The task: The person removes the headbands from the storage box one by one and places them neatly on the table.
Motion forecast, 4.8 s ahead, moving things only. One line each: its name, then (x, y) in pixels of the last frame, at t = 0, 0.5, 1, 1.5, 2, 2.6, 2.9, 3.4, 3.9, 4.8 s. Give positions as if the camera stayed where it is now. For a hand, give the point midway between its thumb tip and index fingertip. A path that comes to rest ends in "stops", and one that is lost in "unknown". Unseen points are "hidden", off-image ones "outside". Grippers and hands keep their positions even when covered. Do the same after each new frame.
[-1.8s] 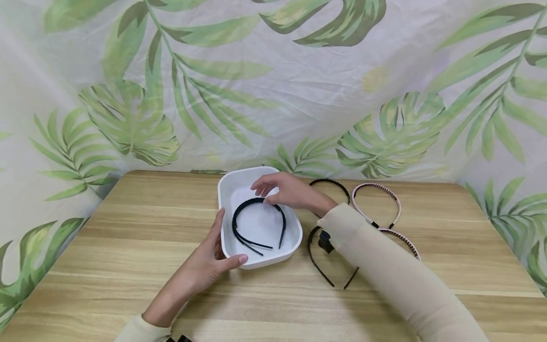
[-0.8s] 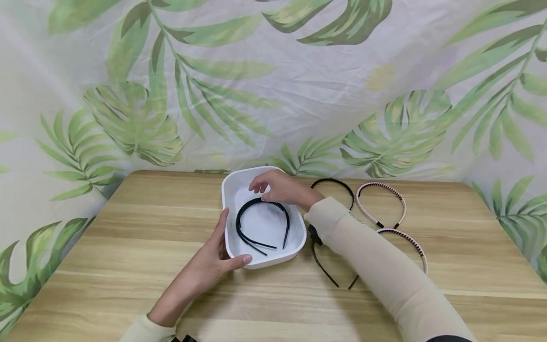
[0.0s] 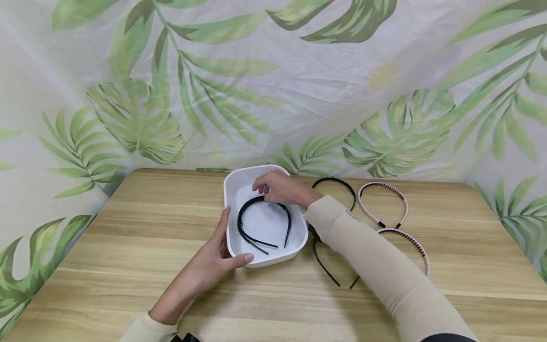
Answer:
black toothed headband: (264, 222) (264, 222) (262, 222) (263, 221) (262, 220) (261, 219) (261, 218) (262, 216) (268, 211) (297, 205)
right hand: (251, 193) (251, 193) (251, 192) (250, 194) (250, 193) (250, 190) (250, 189) (251, 185) (259, 181) (287, 177)

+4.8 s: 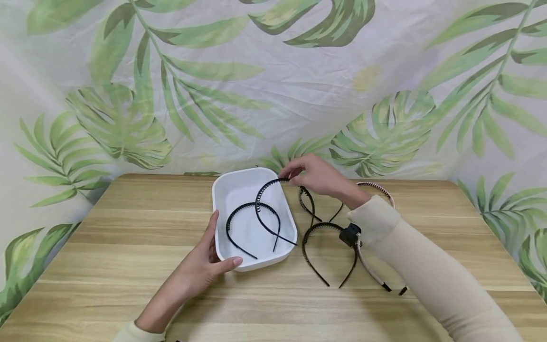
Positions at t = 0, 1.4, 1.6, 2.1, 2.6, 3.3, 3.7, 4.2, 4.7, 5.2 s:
black toothed headband: (285, 207) (357, 205) (369, 205) (392, 204) (408, 206) (418, 205) stops
right hand: (275, 180) (348, 178) (358, 178) (379, 179) (393, 182) (403, 183) (408, 185) (409, 186) (406, 186) (404, 184)

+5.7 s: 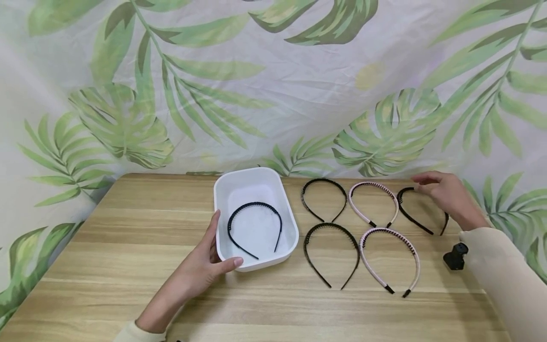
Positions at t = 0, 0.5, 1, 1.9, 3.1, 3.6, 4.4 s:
right hand: (400, 181) (380, 179) (352, 179) (307, 185) (252, 194) (240, 195) (239, 196)

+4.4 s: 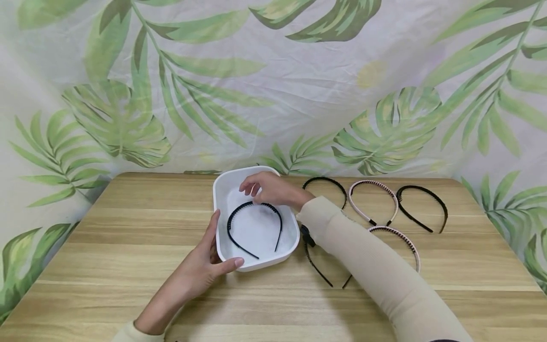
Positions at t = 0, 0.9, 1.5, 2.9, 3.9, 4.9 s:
black toothed headband: (255, 227) (255, 227) (255, 227) (251, 224) (264, 206) (314, 213)
right hand: (239, 195) (238, 201) (241, 202) (238, 195) (253, 176) (302, 181)

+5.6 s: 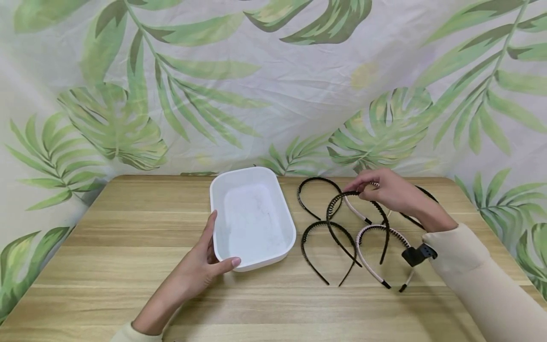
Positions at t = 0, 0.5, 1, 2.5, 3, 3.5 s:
black toothed headband: (357, 225) (387, 238) (414, 253) (447, 262) stops
right hand: (340, 192) (366, 204) (390, 218) (419, 229) stops

